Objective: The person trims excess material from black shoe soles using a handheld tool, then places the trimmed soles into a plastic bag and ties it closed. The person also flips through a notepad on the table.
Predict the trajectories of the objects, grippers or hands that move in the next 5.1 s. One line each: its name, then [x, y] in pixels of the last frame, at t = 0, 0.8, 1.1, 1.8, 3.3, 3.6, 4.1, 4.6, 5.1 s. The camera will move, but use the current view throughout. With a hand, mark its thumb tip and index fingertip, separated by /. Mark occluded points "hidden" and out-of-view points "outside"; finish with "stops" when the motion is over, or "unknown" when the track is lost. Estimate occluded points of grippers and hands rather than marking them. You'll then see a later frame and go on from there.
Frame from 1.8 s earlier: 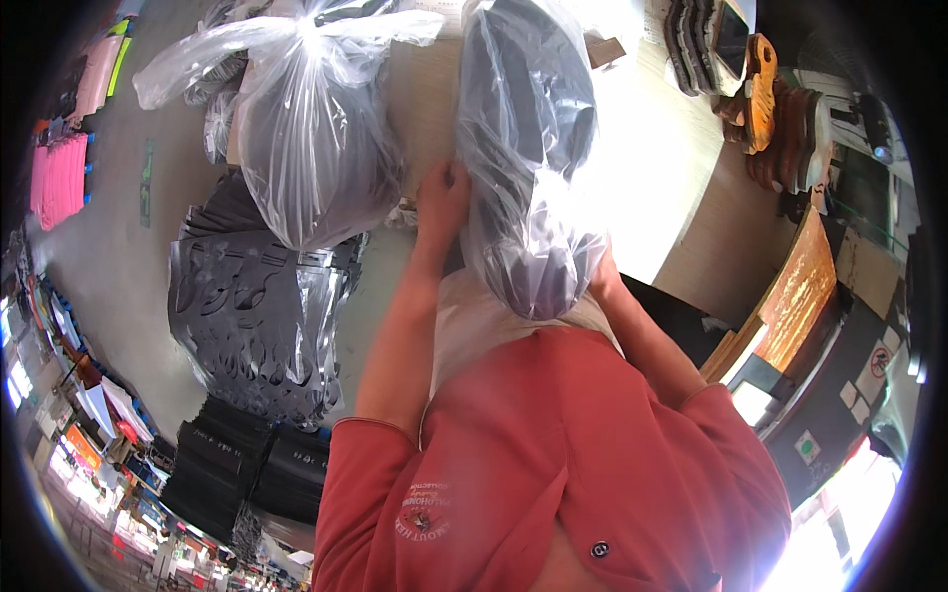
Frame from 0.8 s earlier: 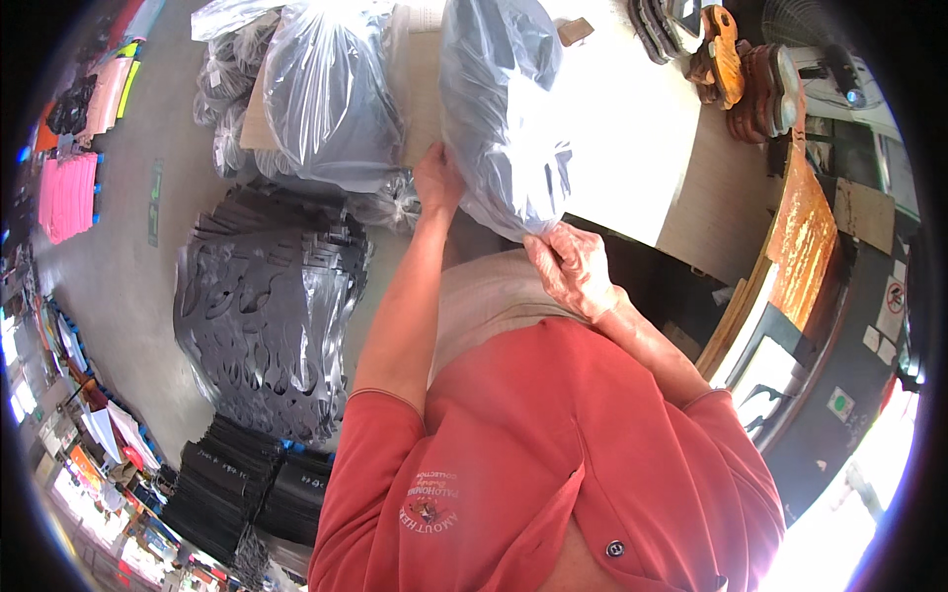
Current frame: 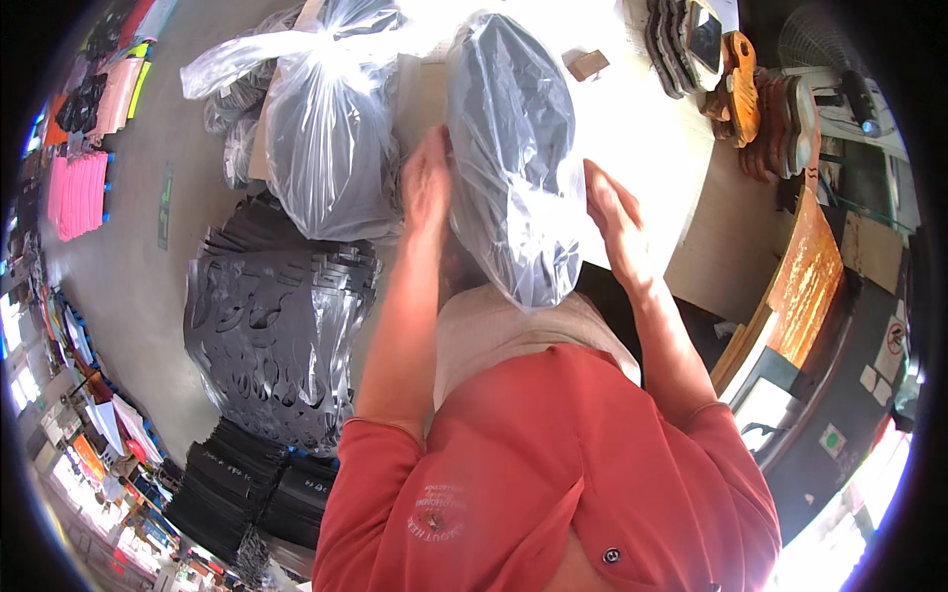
clear plastic bag of black shoe soles: [515, 155] [473, 170] [469, 179] [534, 177] [591, 113] [553, 129] [555, 135] [563, 148] [558, 148]
left hand: [433, 138]/[447, 139] [460, 154]/[471, 159] [460, 164]/[471, 170] [479, 145]/[481, 149] [514, 26]/[568, 82] [554, 121]/[553, 130] [563, 154]/[539, 79] [560, 163]/[530, 98] [560, 182]/[501, 120]
right hand: [600, 179]/[583, 169] [549, 124]/[515, 143] [544, 121]/[530, 138] [558, 140]/[529, 150] [650, 73]/[618, 78] [586, 139]/[593, 124] [605, 158]/[602, 121] [519, 20]/[503, 25] [488, 26]/[486, 24]

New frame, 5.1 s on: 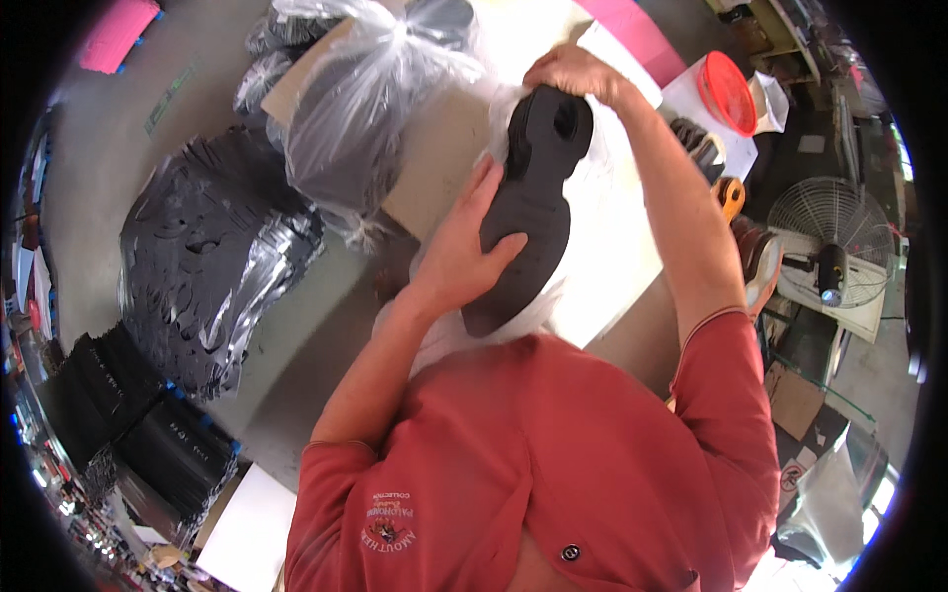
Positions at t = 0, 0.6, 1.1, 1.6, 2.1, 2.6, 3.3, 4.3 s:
clear plastic bag of black shoe soles: [529, 210] [526, 215] [515, 217] [511, 214] [510, 217] [510, 219] [515, 219] [567, 221]
left hand: [517, 237]/[495, 165] [506, 237]/[462, 178] [443, 310]/[428, 297] [474, 356]/[479, 343] [445, 332]/[444, 317] [445, 370]/[440, 364] [490, 387]/[483, 382] [637, 173]/[624, 139]
right hand: [527, 85]/[526, 82] [583, 47]/[577, 35] [518, 202]/[509, 187] [521, 201]/[513, 188] [520, 200]/[511, 186] [520, 201]/[508, 186] [526, 201]/[514, 193] [615, 128]/[590, 122]

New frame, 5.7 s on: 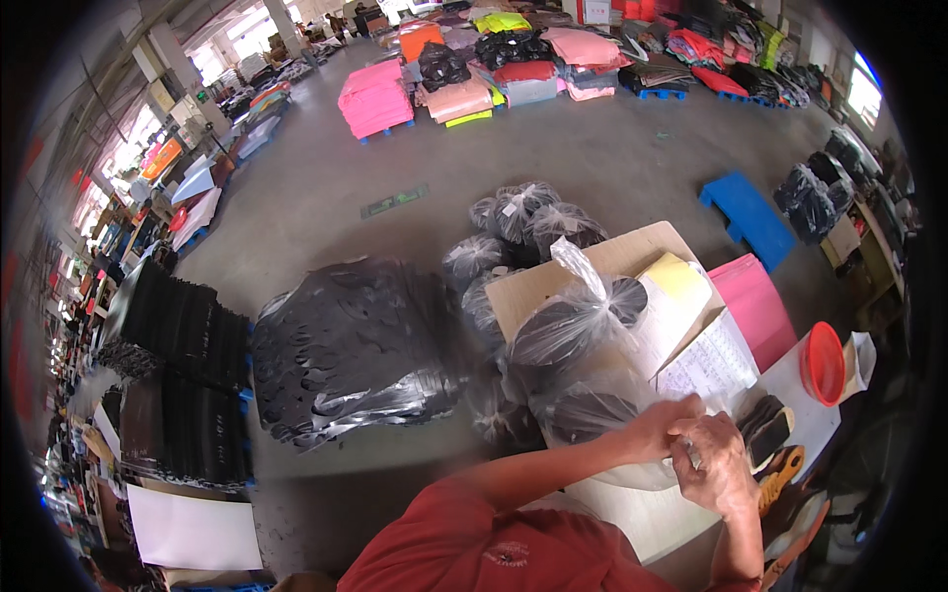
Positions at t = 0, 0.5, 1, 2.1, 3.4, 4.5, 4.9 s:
clear plastic bag of black shoe soles: [604, 423] [603, 425] [607, 430] [599, 417] [594, 426] [604, 442] [631, 451]
left hand: [690, 430]/[688, 417] [689, 432]/[693, 427] [692, 422]/[687, 435] [667, 439]/[673, 430] [655, 410]/[664, 391] [584, 425]/[594, 421] [595, 427]/[609, 443]
right hand: [683, 451]/[679, 434] [697, 433]/[701, 395] [686, 457]/[686, 449] [691, 391]/[690, 408] [640, 437]/[638, 428] [657, 495]/[654, 493] [715, 456]/[691, 466]

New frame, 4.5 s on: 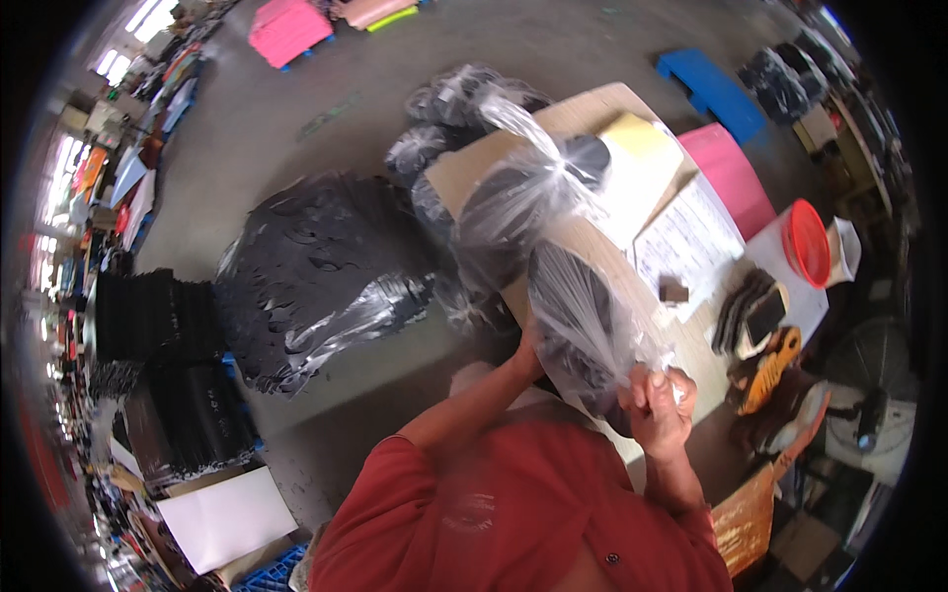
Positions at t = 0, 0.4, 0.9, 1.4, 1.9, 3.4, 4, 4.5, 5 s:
clear plastic bag of black shoe soles: [585, 326] [618, 333] [569, 270] [570, 264] [569, 278] [569, 256] stops
knotted plastic bag of black shoe soles: [526, 207] [526, 207] [528, 211] [511, 196] [527, 212] [529, 207] [533, 207] [531, 210] [503, 207]
left hand: [560, 307]/[572, 301] [573, 308]/[592, 323] [559, 260]/[564, 262] [545, 252]/[552, 215] [588, 236]/[592, 225] [557, 188]/[565, 174] [543, 124]/[552, 135] [571, 141]/[572, 143] [560, 117]/[568, 151]
right hand: [657, 390]/[653, 388] [722, 341]/[694, 354] [657, 279]/[634, 304] [617, 276]/[612, 309] [615, 297]/[612, 303] [601, 288]/[587, 326] [604, 288]/[596, 319] [630, 275]/[614, 312] [629, 258]/[605, 278]

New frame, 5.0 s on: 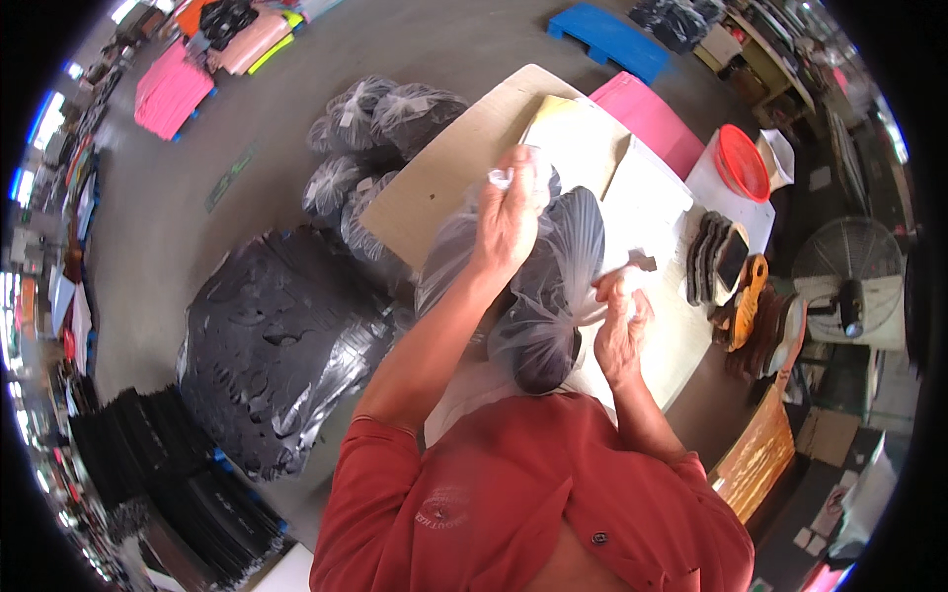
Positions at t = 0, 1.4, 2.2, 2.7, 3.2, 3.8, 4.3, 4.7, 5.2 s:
clear plastic bag of black shoe soles: [554, 292] [574, 337] [567, 318] [570, 318] [577, 295] stops
knotted plastic bag of black shoe soles: [477, 259] [511, 290] [512, 287] [506, 297] [508, 296] [509, 292] stops
left hand: [519, 145]/[534, 181] [593, 263]/[604, 237] [590, 269]/[597, 257] [584, 252]/[583, 251] [586, 256]/[580, 274] [569, 291]/[569, 285] [562, 266]/[564, 266] [553, 265]/[552, 261] [551, 263]/[552, 266]
right hand: [620, 279]/[596, 299] [617, 244]/[598, 253] [617, 204]/[589, 197] [558, 244]/[559, 218] [584, 272]/[588, 293] [583, 286]/[585, 275] [574, 272]/[552, 255] [574, 262]/[562, 261] [581, 260]/[572, 257]

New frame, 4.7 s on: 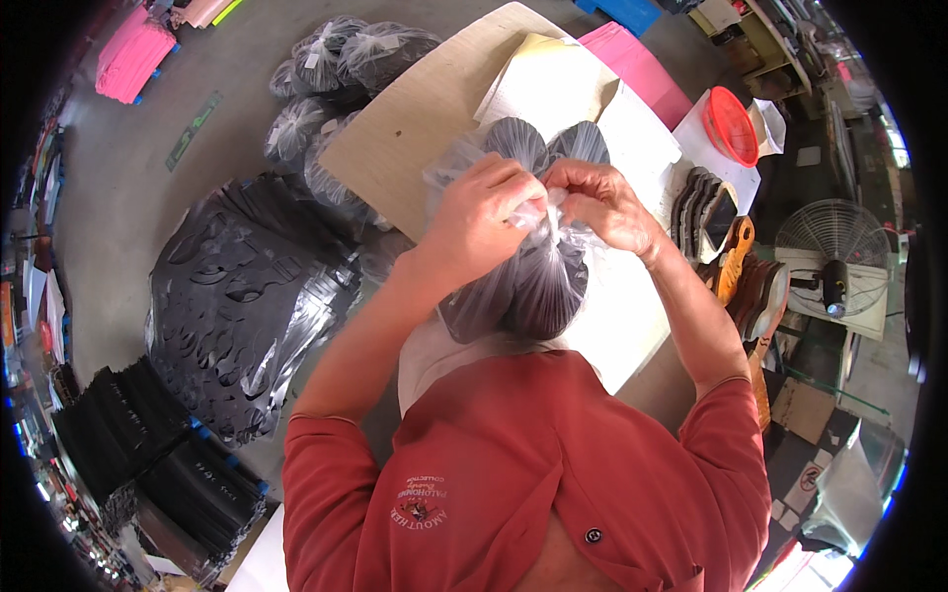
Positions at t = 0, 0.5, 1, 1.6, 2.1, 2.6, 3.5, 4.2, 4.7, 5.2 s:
clear plastic bag of black shoe soles: [555, 249] [557, 247] [569, 230] [560, 218] [557, 236] [564, 240] [563, 247] [563, 249] [562, 245] [558, 241]
knotted plastic bag of black shoe soles: [484, 234] [486, 231] [482, 223] [481, 215] [479, 218] [460, 238] [479, 238] [482, 248] [485, 247] [474, 242]
left hand: [534, 208]/[534, 202] [532, 206]/[532, 208] [525, 254]/[538, 264] [495, 231]/[509, 235] [509, 236]/[518, 241] [553, 238]/[549, 208] [543, 236]/[550, 227] [545, 216]/[548, 220] [546, 216]/[547, 224] [549, 229]/[558, 215]
right hand: [557, 205]/[544, 203] [566, 204]/[556, 199] [586, 241]/[596, 232] [578, 233]/[592, 246] [552, 223]/[557, 230] [554, 216]/[551, 225] [529, 212]/[549, 205] [553, 237]/[548, 194] [577, 218]/[565, 199] [573, 243]/[562, 240]

